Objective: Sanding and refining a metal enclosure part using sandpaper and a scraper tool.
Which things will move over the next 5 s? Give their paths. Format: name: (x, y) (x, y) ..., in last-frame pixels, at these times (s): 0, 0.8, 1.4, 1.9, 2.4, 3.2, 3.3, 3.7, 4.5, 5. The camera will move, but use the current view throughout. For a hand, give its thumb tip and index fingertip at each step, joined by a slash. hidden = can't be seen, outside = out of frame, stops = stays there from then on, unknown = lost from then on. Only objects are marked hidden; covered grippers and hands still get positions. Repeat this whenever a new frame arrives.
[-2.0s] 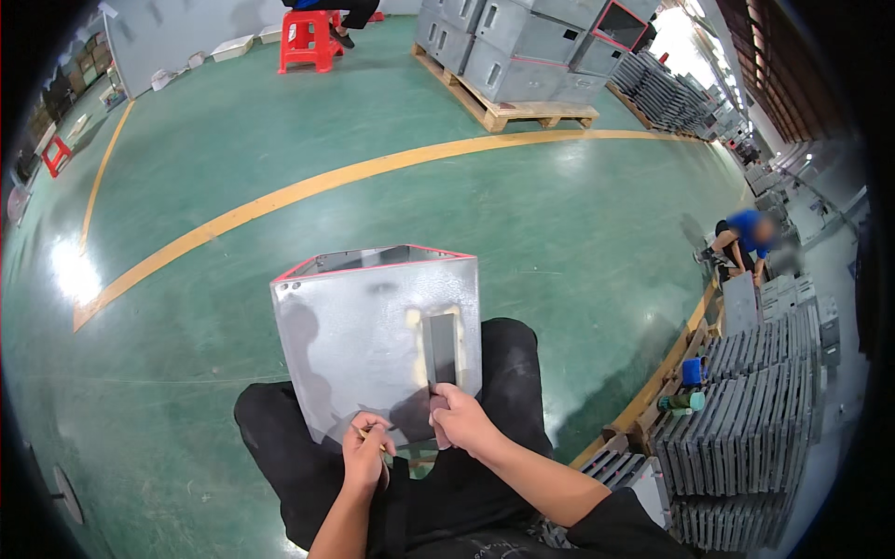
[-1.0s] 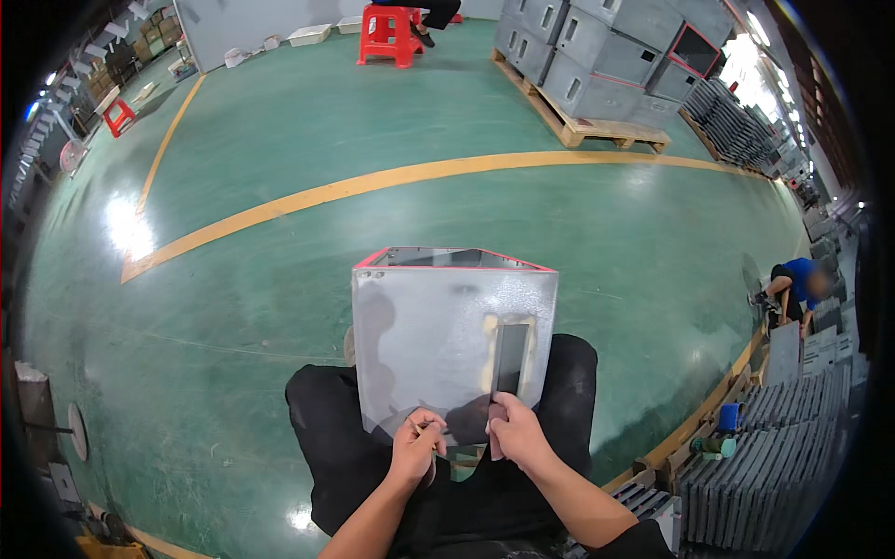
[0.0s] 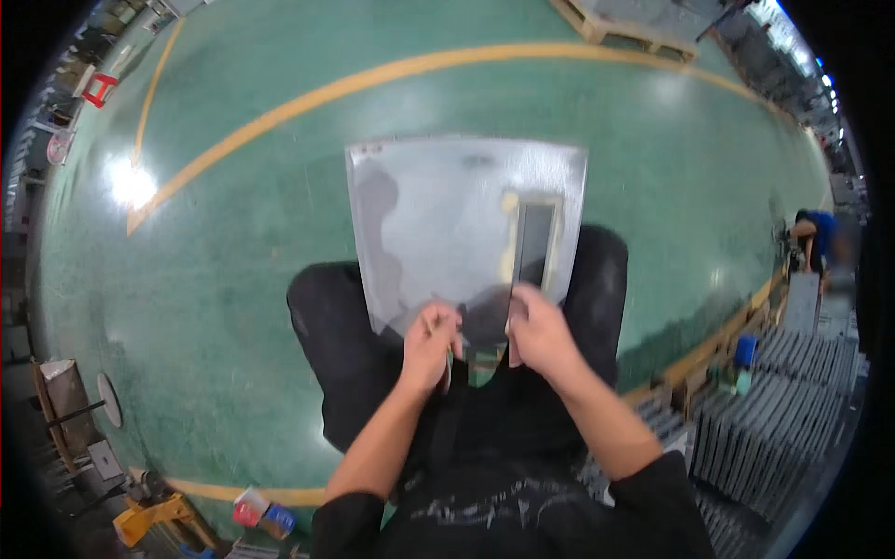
yellow-handled scraper: (439, 330) (435, 339) (456, 350) (482, 348) (522, 332) (554, 318) (558, 312) (573, 280) (535, 251) (540, 243)
folded reddish sandpaper strip: (515, 340) (518, 377) (487, 357) (484, 374) (480, 376) (437, 37) (451, 51) (451, 80) hidden hidden
curved reddish sandpaper piece: (447, 375) (439, 376) (461, 406) (476, 406) (476, 410) hidden hidden hidden hidden hidden
left hand: (451, 321)/(456, 323) (442, 319)/(448, 319) (485, 352)/(482, 337) (492, 353)/(497, 336) (499, 356)/(498, 320) (455, 55)/(434, 50) (456, 75)/(430, 67) (465, 101)/(436, 99) (497, 114)/(484, 110) (494, 118)/(482, 114)
right hand: (517, 314)/(508, 307) (519, 364)/(507, 334) (490, 375)/(498, 367) (497, 368)/(488, 348) (529, 318)/(532, 322) (554, 314)/(546, 283) (561, 320)/(556, 280) (559, 284)/(546, 278) (527, 244)/(534, 241) (534, 240)/(539, 238)

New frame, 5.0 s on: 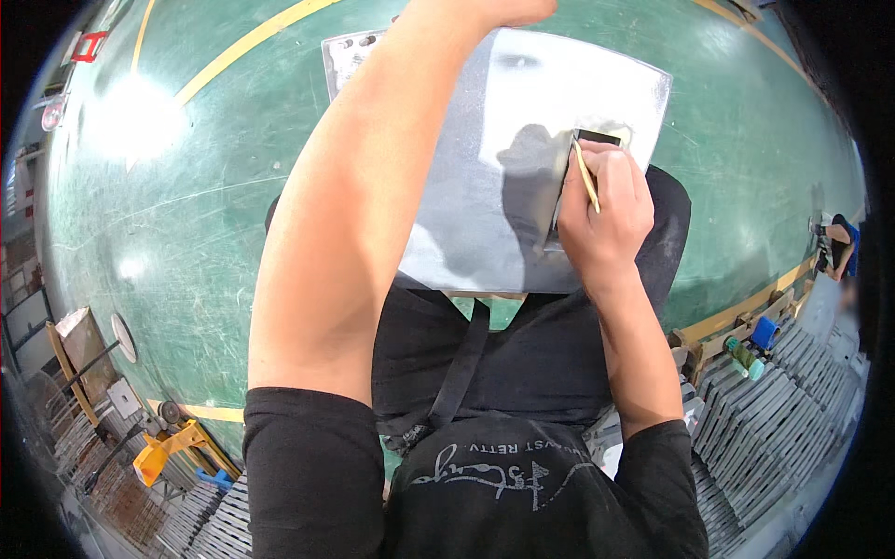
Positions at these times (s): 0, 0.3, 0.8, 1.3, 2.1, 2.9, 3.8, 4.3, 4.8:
gray metal enclosure box: (496, 165) (502, 163) (506, 161) (513, 163) (547, 179) (549, 175) (494, 165) (501, 156) (455, 110)
yellow-handled scraper: (585, 173) (589, 171) (592, 177) (599, 167) (686, 186) (696, 132) (611, 41) (554, 0) outside
folded reddish sandpaper strip: hidden hidden hidden hidden outside outside (192, 68) (379, 281) (328, 199)
curved reddish sandpaper piece: hidden hidden hidden hidden hidden hidden (294, 143) (402, 371) (368, 280)
left hand: (531, 2)/outside (533, 9)/(513, 6) (528, 6)/(513, 1) (535, 2)/outside outside outside (251, 32)/(271, 55) (402, 277)/(423, 279) (359, 185)/(360, 209)
right hand: (576, 166)/(584, 166) (579, 165)/(586, 167) (581, 160)/(589, 169) (585, 154)/(593, 166) (667, 172)/(693, 173) (666, 122)/(693, 116) outside (557, 7)/(566, 15) outside/(567, 2)

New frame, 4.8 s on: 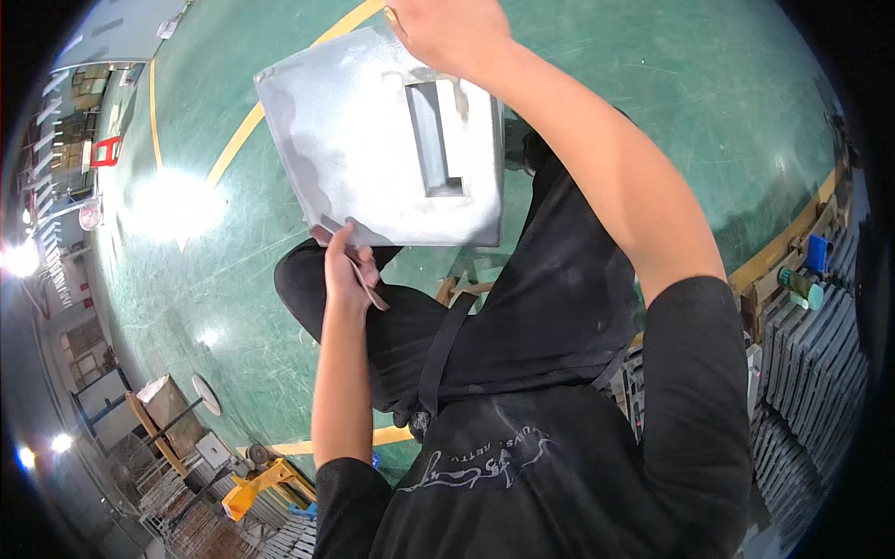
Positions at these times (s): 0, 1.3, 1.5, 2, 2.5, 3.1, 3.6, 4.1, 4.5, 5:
gray metal enclosure box: (385, 140) (398, 135) (403, 134) (403, 140) stops
yellow-handled scraper: (390, 14) (502, 141) (504, 135) (488, 129) (488, 131) (487, 140) (480, 137) (486, 134) (481, 141) (478, 134)
folded reddish sandpaper strip: (326, 238) (301, 169) stops
curved reddish sandpaper piece: (373, 293) (345, 218) stops
left hand: (346, 220)/(354, 239) (320, 151)/(329, 161) stops
right hand: (397, 16)/(411, 15) (500, 153)/(501, 143) (491, 140)/(499, 136) (480, 144)/(486, 140) (478, 145)/(487, 142) (483, 143)/(494, 143) (477, 143)/(488, 140) (479, 144)/(488, 142) (483, 145)/(491, 141) (476, 142)/(485, 141)

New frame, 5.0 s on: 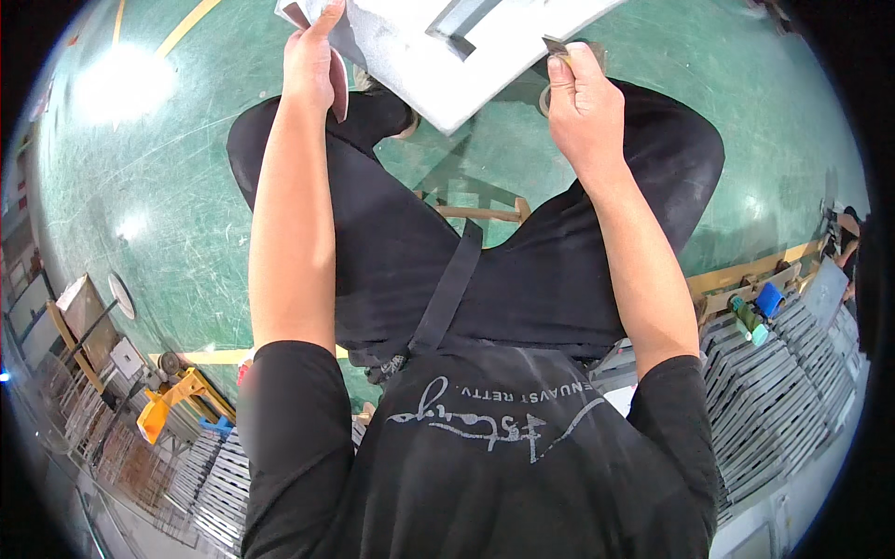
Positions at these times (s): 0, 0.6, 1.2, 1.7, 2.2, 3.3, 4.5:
gray metal enclosure box: (441, 31) (449, 25) (471, 1) outside outside (483, 6) outside
yellow-handled scraper: (561, 52) (567, 47) (581, 48) (634, 64) (640, 69) (605, 67) outside
folded reddish sandpaper strip: (296, 15) (299, 19) (316, 13) (331, 11) (327, 11) (312, 14) (323, 13)
curved reddish sandpaper piece: (338, 89) (342, 94) (365, 80) (383, 72) (377, 75) (366, 78) (357, 83)
left hand: (336, 2)/(334, 23) (341, 1)/(342, 26) outside/(345, 16) outside/(352, 16) outside/(355, 19) (352, 1)/(348, 12) (354, 1)/(343, 29)
right hand: (556, 58)/(562, 62) (552, 62)/(558, 67) (575, 68)/(582, 72) (616, 98)/(590, 53) (645, 50)/(599, 51) (594, 51)/(596, 56) outside

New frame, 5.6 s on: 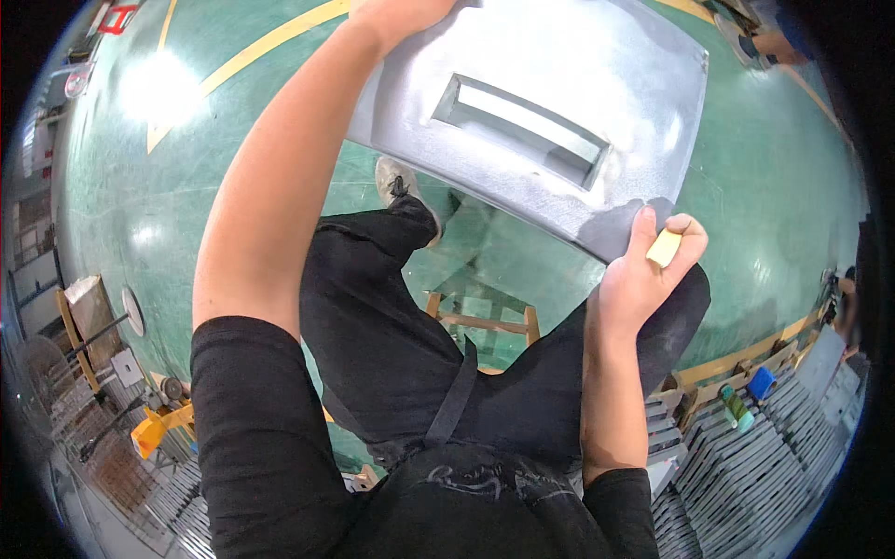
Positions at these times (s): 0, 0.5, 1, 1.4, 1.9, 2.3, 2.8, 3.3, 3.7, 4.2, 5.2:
gray metal enclosure box: (538, 105) (547, 119) (540, 136) (535, 147) (539, 147) (542, 151) (520, 174) (544, 167) (571, 147) (606, 241) (595, 355)
yellow-handled scraper: (663, 247) (645, 268) (632, 282) (615, 296) (657, 265) hidden hidden hidden (717, 125) (742, 261) (630, 402)
folded reddish sandpaper strip: hidden hidden hidden hidden hidden hidden (300, 98) hidden hidden hidden (504, 272)
curved reddish sandpaper piece: hidden hidden hidden hidden hidden (312, 144) (349, 169) (366, 87) (402, 72) hidden hidden
left hand: outside outside outside outside/(456, 0) (458, 13)/(441, 14) (341, 73)/(333, 87) (325, 92)/(320, 108) (353, 18)/(358, 33) (402, 4)/(389, 22) (456, 90)/(436, 116) (530, 228)/(497, 250)
right hand: (644, 214)/(663, 223) (629, 236)/(648, 246) (619, 248)/(637, 261) (605, 262)/(623, 273) (638, 237)/(663, 243) (639, 21)/(656, 26) (626, 37)/(642, 39) (677, 68)/(685, 77) (697, 113)/(710, 124) (729, 235)/(731, 242) (638, 387)/(627, 387)

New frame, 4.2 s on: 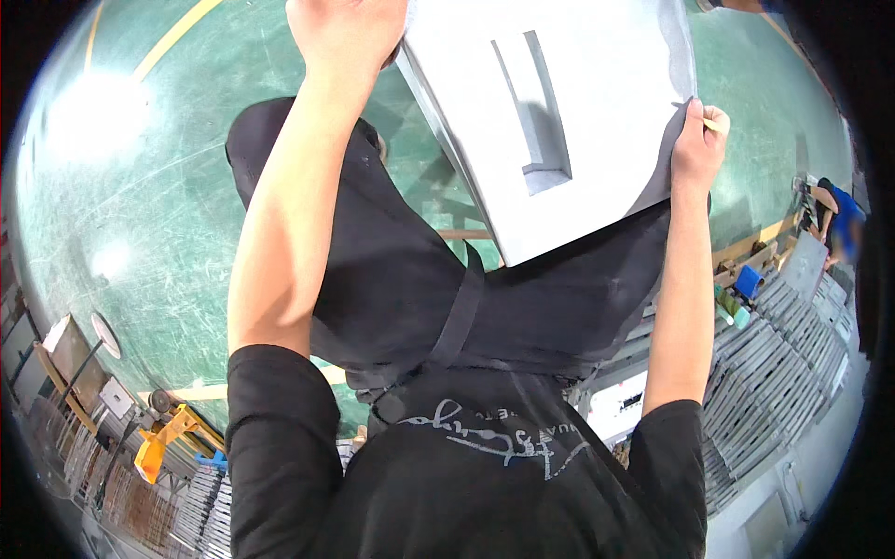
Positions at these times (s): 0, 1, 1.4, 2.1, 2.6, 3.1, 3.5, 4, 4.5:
gray metal enclosure box: (559, 98) (577, 180) stops
yellow-handled scraper: (712, 126) (627, 275) (614, 285) (605, 290) (603, 289) (607, 285) (614, 280) (615, 283) (629, 281)
folded reddish sandpaper strip: hidden (444, 95) (445, 111) (451, 114) (438, 117) (438, 115) (431, 113) (443, 111) (438, 102)
left hand: outside (462, 39)/(429, 65) (476, 53)/(439, 80) (470, 49)/(445, 79) (478, 54)/(455, 82) (480, 56)/(449, 88) (478, 55)/(450, 84) (472, 52)/(443, 85) (472, 44)/(445, 76)
right hand: (692, 98)/(696, 110) (632, 254)/(620, 258) (594, 259)/(606, 261) (589, 260)/(599, 271) (588, 261)/(599, 270) (593, 258)/(604, 267) (593, 256)/(604, 265) (596, 254)/(606, 264) (619, 252)/(620, 257)

